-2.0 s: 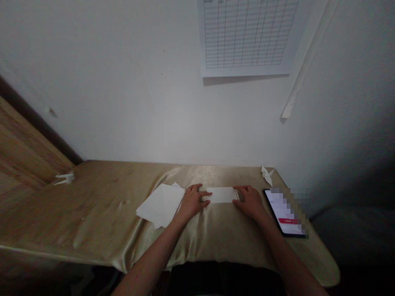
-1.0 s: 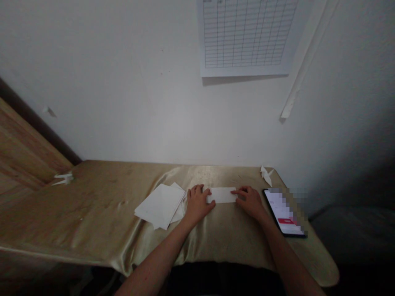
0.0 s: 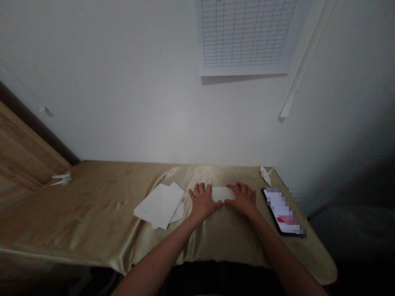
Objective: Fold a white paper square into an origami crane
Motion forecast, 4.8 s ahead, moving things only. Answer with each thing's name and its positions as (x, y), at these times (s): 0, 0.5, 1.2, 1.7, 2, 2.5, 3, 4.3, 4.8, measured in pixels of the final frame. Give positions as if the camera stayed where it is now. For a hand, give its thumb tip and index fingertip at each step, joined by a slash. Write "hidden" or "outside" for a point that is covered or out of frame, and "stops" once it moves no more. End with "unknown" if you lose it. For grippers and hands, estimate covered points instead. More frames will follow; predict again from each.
left hand: (221, 203)/(211, 190) (214, 203)/(210, 192) (205, 203)/(209, 192) (214, 202)/(210, 192) (219, 203)/(210, 192) (221, 203)/(211, 191) (214, 203)/(210, 192) (208, 205)/(209, 193) (210, 204)/(211, 193)
right hand: (226, 201)/(229, 186) (234, 201)/(230, 187) (242, 200)/(232, 191) (231, 199)/(231, 190) (226, 201)/(231, 190) (227, 201)/(230, 190) (235, 201)/(232, 190) (241, 198)/(234, 190) (237, 202)/(232, 191)

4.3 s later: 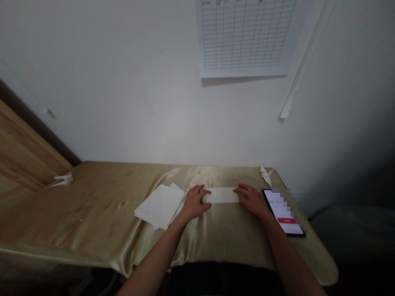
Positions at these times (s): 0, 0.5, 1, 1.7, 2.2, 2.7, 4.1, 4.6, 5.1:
left hand: (208, 206)/(210, 194) (210, 205)/(211, 194) (210, 201)/(211, 195) (214, 206)/(211, 197) (218, 207)/(215, 195) (219, 210)/(217, 197) (221, 209)/(219, 196) (221, 207)/(222, 198) (221, 208)/(224, 197)
right hand: (242, 198)/(235, 191) (237, 203)/(232, 192) (234, 202)/(230, 196) (229, 200)/(226, 200) (233, 195)/(232, 196) (230, 193)/(230, 195) stops

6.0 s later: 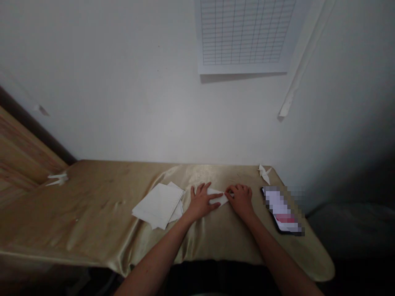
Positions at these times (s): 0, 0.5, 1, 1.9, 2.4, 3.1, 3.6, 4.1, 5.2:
right hand: (227, 193)/(227, 192) (223, 202)/(227, 193) (228, 199)/(231, 191) (240, 195)/(235, 189) (240, 190)/(236, 189) (232, 198)/(233, 191) (225, 204)/(231, 191) (223, 207)/(231, 191) (234, 196)/(232, 192)

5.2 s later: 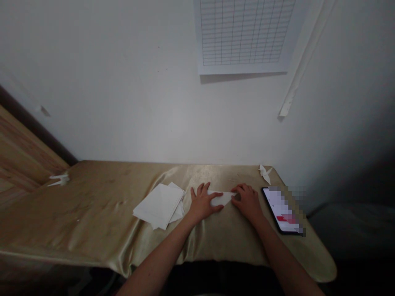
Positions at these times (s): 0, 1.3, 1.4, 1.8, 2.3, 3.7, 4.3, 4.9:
right hand: (234, 196)/(232, 193) (238, 193)/(235, 190) (238, 194)/(235, 190) (231, 200)/(233, 191) (224, 207)/(229, 191) (241, 193)/(233, 190) (227, 200)/(222, 192) (227, 199)/(222, 192)

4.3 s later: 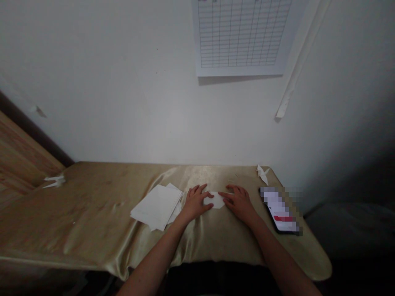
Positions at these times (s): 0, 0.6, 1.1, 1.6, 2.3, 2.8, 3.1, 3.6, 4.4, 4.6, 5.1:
left hand: (211, 207)/(212, 197) (203, 207)/(209, 199) (202, 207)/(208, 199) (205, 209)/(209, 198) (206, 195)/(205, 196) (203, 190)/(202, 192) (204, 198)/(205, 190) (212, 204)/(219, 195) (213, 202)/(214, 194) (213, 203)/(213, 194) (210, 200)/(215, 193)
right hand: (225, 200)/(220, 193) (225, 200)/(220, 193) (227, 200)/(224, 193) (228, 203)/(227, 194) (229, 197)/(227, 195) (231, 193)/(230, 196) (230, 196)/(230, 195) (229, 200)/(228, 195) (229, 199)/(227, 191) (229, 198)/(227, 191) (225, 205)/(222, 193)

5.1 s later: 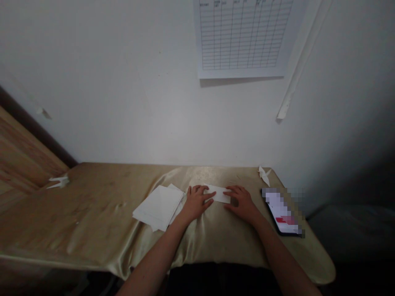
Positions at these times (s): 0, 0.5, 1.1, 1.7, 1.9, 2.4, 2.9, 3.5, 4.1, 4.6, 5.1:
right hand: (227, 206)/(224, 194) (226, 203)/(223, 195) (230, 198)/(227, 196) (228, 191)/(228, 192) (229, 191)/(228, 192) (227, 189)/(226, 189) stops

